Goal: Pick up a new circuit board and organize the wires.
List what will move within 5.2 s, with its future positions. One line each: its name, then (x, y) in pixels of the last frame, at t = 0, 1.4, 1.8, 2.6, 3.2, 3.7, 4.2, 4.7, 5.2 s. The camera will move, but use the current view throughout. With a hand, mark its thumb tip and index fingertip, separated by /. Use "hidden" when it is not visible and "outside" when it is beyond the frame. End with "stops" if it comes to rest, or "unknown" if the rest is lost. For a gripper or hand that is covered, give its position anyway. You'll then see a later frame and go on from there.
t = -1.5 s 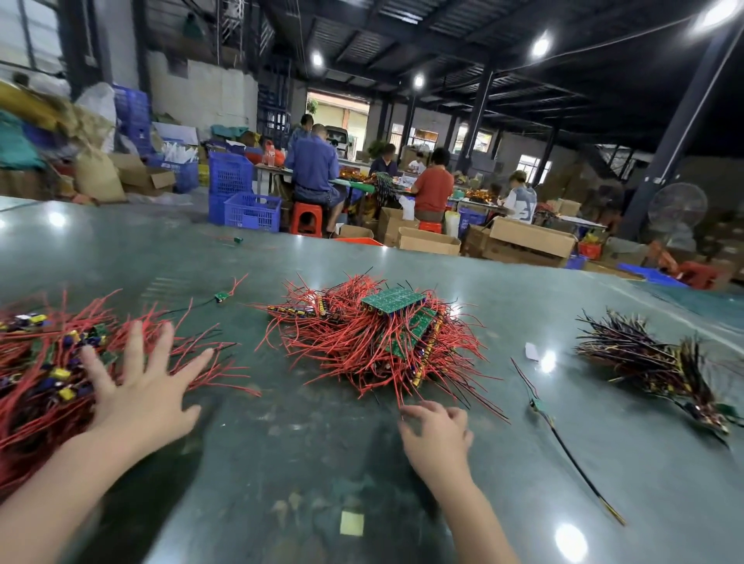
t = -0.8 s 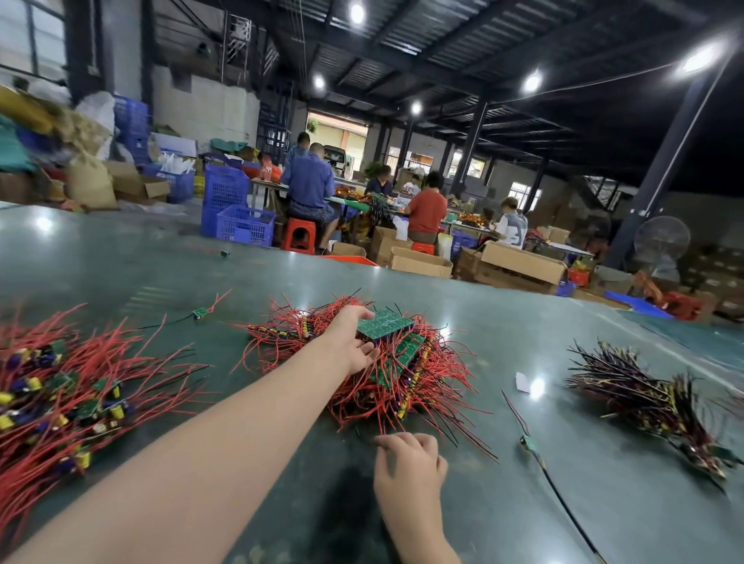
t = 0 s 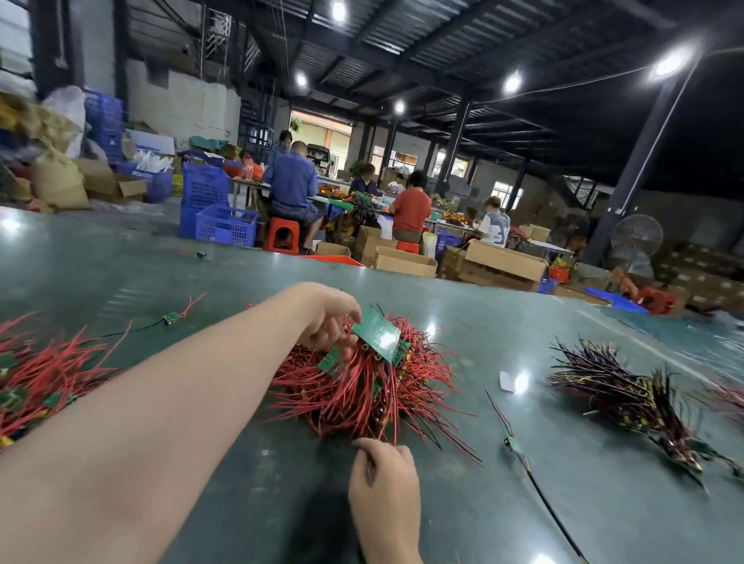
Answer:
green circuit board with red wires: (377, 333) (283, 329) (258, 476) (247, 499) (256, 501) (255, 502) (249, 504) (311, 454) (289, 444)
left hand: (355, 327)/(348, 352) (273, 335)/(280, 344) (256, 490)/(268, 477) (257, 497)/(261, 460) (266, 514)/(264, 472) (266, 516)/(263, 475) (279, 542)/(274, 466) (238, 466)/(190, 397) (273, 501)/(217, 421)
right hand: (357, 452)/(344, 440) (415, 428)/(391, 424) (344, 428)/(310, 450) (273, 471)/(261, 479) (278, 484)/(274, 484) (274, 483)/(269, 481) (252, 411)/(264, 404) (327, 338)/(335, 402) (351, 335)/(334, 403)

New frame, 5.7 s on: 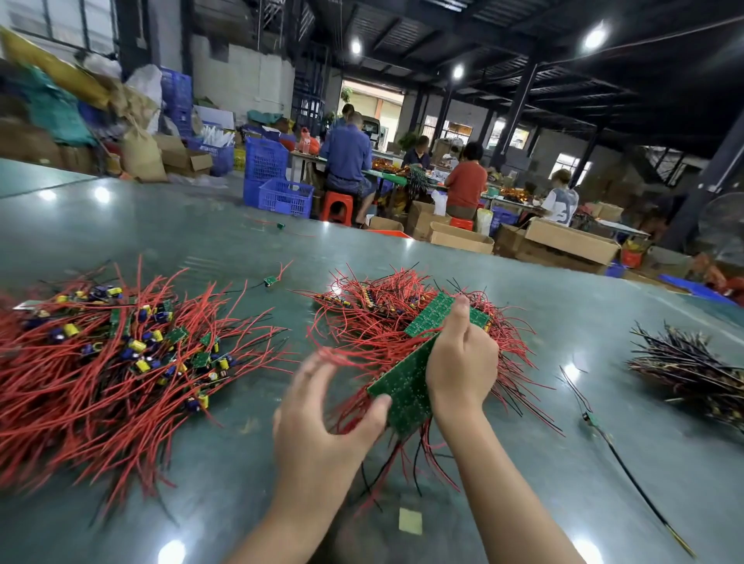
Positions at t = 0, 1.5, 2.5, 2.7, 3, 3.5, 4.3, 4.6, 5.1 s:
green circuit board with red wires: (406, 387) (365, 393) (353, 399) (354, 403) (347, 405) (350, 394) (375, 411) (363, 415) (348, 410)
left hand: (387, 400)/(351, 353) (332, 387)/(353, 363) (276, 339)/(333, 372) (284, 333)/(337, 379) (290, 326)/(323, 380) (278, 296)/(329, 353) (370, 421)/(369, 393) (360, 418)/(357, 396) (345, 414)/(335, 404)
right hand: (462, 300)/(435, 360) (456, 324)/(407, 369) (433, 353)/(373, 359) (427, 341)/(377, 386) (409, 331)/(381, 386) (363, 332)/(366, 375) (382, 404)/(371, 387) (369, 411)/(363, 392) (357, 408)/(359, 390)

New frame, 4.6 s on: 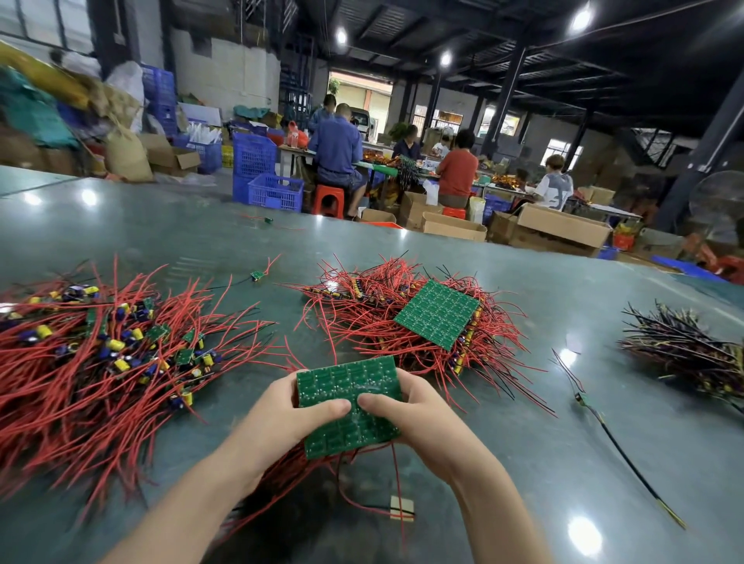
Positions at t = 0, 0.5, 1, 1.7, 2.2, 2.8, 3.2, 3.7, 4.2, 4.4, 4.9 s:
green circuit board with red wires: (350, 405) (334, 401) (337, 391) (408, 396) (378, 398) (330, 413) (323, 414) (318, 415) (326, 411) (332, 408) (416, 392)
half circuit panel with red wires: hidden hidden hidden (366, 235) (371, 312) stops
left hand: (347, 408)/(343, 386) (332, 405)/(321, 395) (335, 395)/(319, 373) (360, 205)/(366, 222) (391, 360)/(385, 374) (328, 416)/(342, 408) (324, 422)/(329, 406) (315, 422)/(316, 408) (321, 419)/(320, 404) (326, 411)/(325, 399) (337, 284)/(340, 279)
right hand: (356, 401)/(349, 381) (344, 398)/(346, 380) (339, 390)/(350, 377) (394, 388)/(399, 392) (386, 398)/(369, 381) (343, 412)/(326, 390) (336, 414)/(322, 389) (332, 410)/(324, 388) (340, 409)/(333, 384) (350, 405)/(342, 381) (415, 382)/(421, 364)

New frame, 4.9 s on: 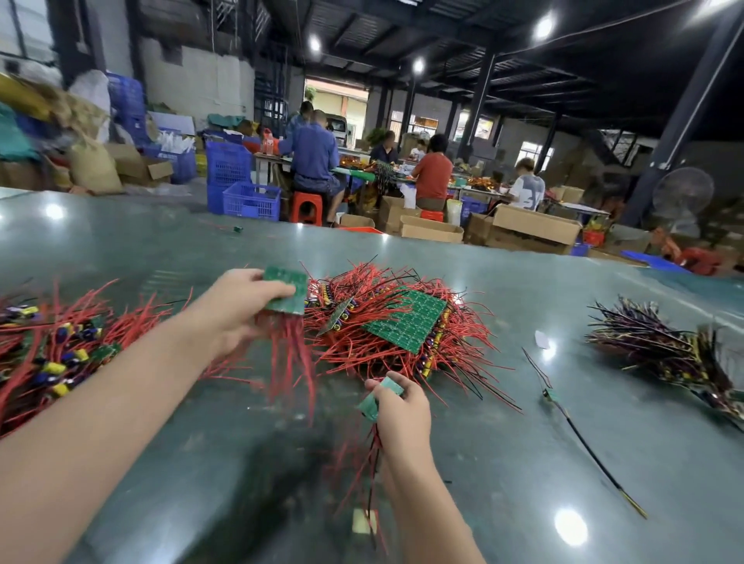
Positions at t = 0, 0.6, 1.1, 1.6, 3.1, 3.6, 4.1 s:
green circuit board with red wires: (379, 399) (313, 402) (283, 396) (267, 407) (345, 379) (316, 387) (271, 412)
small circuit panel section with red wires: (285, 291) (293, 344) stops
small wired circuit strip with yellow components: hidden hidden hidden hidden (223, 390) (213, 417) hidden
left hand: (293, 292)/(295, 287) (305, 415)/(310, 401) (275, 400)/(268, 400) (270, 416)/(264, 406) (236, 401)/(224, 378) (252, 408)/(246, 390) (269, 413)/(274, 398)
right hand: (378, 389)/(383, 370) (308, 402)/(307, 382) (294, 403)/(289, 383) (279, 409)/(270, 394) (343, 380)/(342, 363) (315, 402)/(319, 382) (273, 412)/(266, 410)

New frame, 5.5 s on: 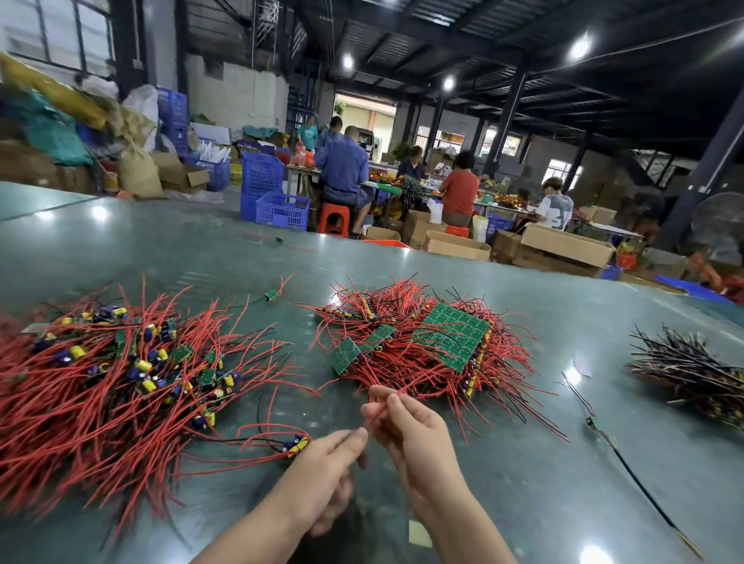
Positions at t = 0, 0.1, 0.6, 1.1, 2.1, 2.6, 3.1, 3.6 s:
green circuit board with red wires: (366, 434) (370, 448) (381, 438) (377, 426) (383, 410) (363, 410) (334, 437) (355, 416)
left hand: (363, 425)/(363, 462) (368, 427)/(375, 468) (379, 430)/(370, 462) (376, 443)/(383, 475) (348, 426)/(321, 465) (324, 393)/(280, 445) (352, 421)/(354, 393) (358, 404)/(349, 450)
right hand: (384, 397)/(366, 393) (387, 398)/(370, 397) (410, 385)/(396, 389) (385, 388)/(370, 400) (426, 375)/(419, 377) (439, 374)/(428, 384) (404, 376)/(390, 385) (427, 365)/(405, 377)

